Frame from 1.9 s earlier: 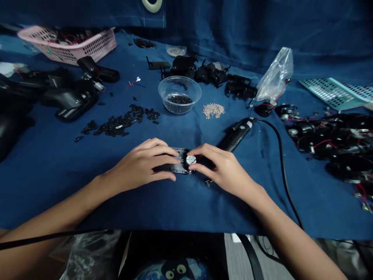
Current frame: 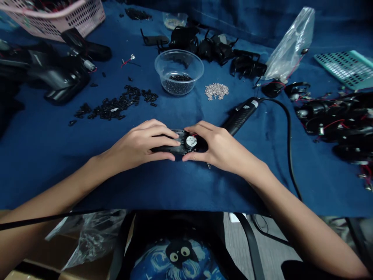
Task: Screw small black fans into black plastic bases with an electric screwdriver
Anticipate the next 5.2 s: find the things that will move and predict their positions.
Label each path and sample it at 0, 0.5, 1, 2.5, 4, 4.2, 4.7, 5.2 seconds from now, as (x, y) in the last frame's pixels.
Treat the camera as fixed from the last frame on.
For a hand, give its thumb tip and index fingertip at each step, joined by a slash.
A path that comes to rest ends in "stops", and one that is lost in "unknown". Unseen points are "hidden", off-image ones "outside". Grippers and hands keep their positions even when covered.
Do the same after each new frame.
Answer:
black electric screwdriver: (239, 117) (239, 117) (239, 117) (287, 100) (275, 104) (272, 104) (268, 105) (263, 106)
oblong black plastic base: (175, 145) (170, 152) (171, 152) (204, 153) (210, 149) stops
small black fan with wires: (192, 142) (191, 147) (191, 147) (181, 144) (185, 147) stops
tiny black screw: hidden hidden hidden hidden hidden hidden (197, 59) (237, 113)
left hand: (174, 159)/(180, 145) (174, 161)/(180, 147) (175, 161)/(179, 148) (186, 159)/(186, 134) (192, 65)/(191, 62) (191, 73)/(187, 74) (194, 57)/(191, 57) (221, 110)/(234, 112)
right hand: (183, 161)/(181, 132) (186, 161)/(181, 131) (184, 161)/(183, 134) (290, 83)/(286, 98) (275, 87)/(259, 103) (270, 89)/(257, 104) (267, 90)/(255, 105) (266, 91)/(254, 104)

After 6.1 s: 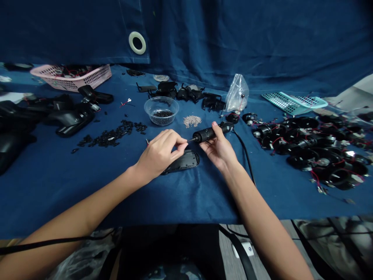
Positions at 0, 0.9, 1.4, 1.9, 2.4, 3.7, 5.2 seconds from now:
black electric screwdriver: (212, 132) (257, 106) (232, 88) (228, 91) (210, 85) (206, 87) (242, 115)
oblong black plastic base: (182, 162) (182, 161) (189, 159) stops
small black fan with wires: hidden (166, 161) (176, 157) (176, 158) (177, 157) (177, 158) (172, 160)
tiny black screw: (188, 142) (197, 152) hidden hidden hidden hidden hidden
left hand: (183, 143)/(184, 146) (177, 175)/(178, 152) (184, 172)/(185, 150) (184, 172)/(184, 152) (184, 171)/(181, 154) (184, 172)/(179, 155) (181, 173)/(183, 151)
right hand: (213, 122)/(209, 131) (239, 107)/(240, 106) (213, 103)/(203, 107) (203, 108)/(196, 110) (180, 112)/(181, 118) (178, 111)/(180, 123) (248, 105)/(236, 111)

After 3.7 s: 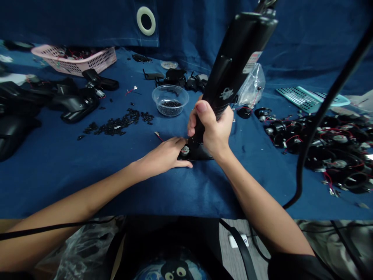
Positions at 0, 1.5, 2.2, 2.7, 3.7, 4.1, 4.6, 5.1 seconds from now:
black electric screwdriver: (230, 72) (260, 108) (224, 137) (225, 139) (229, 137) stops
oblong black plastic base: (197, 153) (197, 155) (188, 159) (187, 159) (199, 168) (193, 163) (60, 21) (84, 46)
small black fan with wires: (185, 151) (180, 154) (173, 159) (172, 159) (184, 149) (179, 141) (39, 15) (76, 46)
left hand: (192, 166)/(188, 148) (190, 167)/(192, 144) (182, 169)/(184, 146) (175, 170)/(178, 144) (177, 150)/(174, 126) (171, 145)/(177, 123) (64, 23)/(33, 18) (87, 46)/(69, 39)
right hand: (199, 97)/(196, 112) (271, 96)/(256, 103) (222, 131)/(227, 145) (227, 139)/(230, 150) (190, 152)/(182, 148) (188, 143)/(177, 140) (206, 131)/(193, 133) (203, 130)/(194, 133)

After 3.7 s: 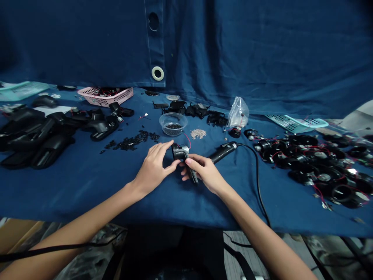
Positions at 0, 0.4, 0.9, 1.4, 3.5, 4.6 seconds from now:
oblong black plastic base: (190, 166) (185, 164) (105, 78) (114, 89) (109, 92) (109, 92)
small black fan with wires: (180, 152) (176, 150) (94, 76) (109, 89) stops
left hand: (177, 160)/(175, 142) (173, 155)/(177, 139) (107, 78)/(89, 76) (116, 88)/(106, 85) (148, 152)/(151, 149) (195, 189)/(198, 166)
right hand: (186, 159)/(181, 158) (185, 153)/(178, 152) (199, 146)/(190, 148) (197, 146)/(191, 148) unknown

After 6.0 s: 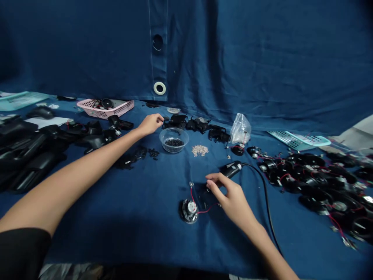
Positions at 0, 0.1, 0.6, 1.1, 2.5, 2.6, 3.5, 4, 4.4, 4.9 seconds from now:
small black fan with wires: (190, 210) (190, 210) (190, 209) (189, 206) (187, 208) (187, 209) (186, 208) (187, 207) (186, 212) (166, 195)
oblong black plastic base: hidden hidden (180, 116) (148, 191) (173, 210) (173, 210) (172, 208) (172, 209) (173, 213) (182, 202)
left hand: (163, 124)/(165, 122) (167, 123)/(170, 120) (177, 114)/(178, 113) (146, 196)/(142, 199) (172, 229)/(181, 215) (172, 229)/(181, 215) (172, 229)/(180, 214) (172, 231)/(179, 214) (187, 221)/(190, 210) (173, 196)/(164, 197)
right hand: (209, 181)/(206, 179) (206, 179)/(203, 177) (194, 204)/(188, 187) (187, 217)/(189, 207) (188, 218)/(185, 206) (188, 218)/(185, 206) (182, 233)/(180, 199) (183, 231)/(181, 199) (206, 200)/(210, 175) (221, 166)/(229, 163)

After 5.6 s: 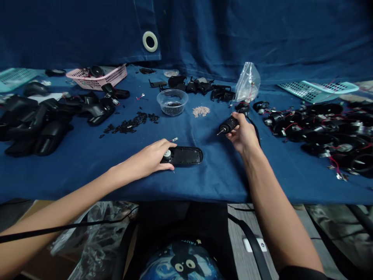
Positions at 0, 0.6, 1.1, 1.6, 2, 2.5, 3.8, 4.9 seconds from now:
black electric screwdriver: (234, 121) (231, 122) (232, 110) (229, 110) (230, 112) (223, 118) (219, 120) (217, 121)
oblong black plastic base: (184, 156) (184, 157) (185, 149) (188, 147) stops
tiny black screw: hidden hidden hidden hidden hidden (177, 111) (196, 130) (194, 130)
left hand: (176, 168)/(178, 147) (174, 168)/(178, 147) (179, 139)/(178, 129) (173, 113)/(171, 111) (173, 102)/(174, 102) (171, 112)/(176, 113) (193, 131)/(193, 131) (189, 134)/(193, 132)
right hand: (233, 113)/(233, 120) (230, 115)/(231, 122) (235, 100)/(231, 110) (232, 102)/(229, 111) (231, 103)/(228, 112) (224, 108)/(222, 118) (219, 110)/(217, 121) (217, 111)/(213, 122)

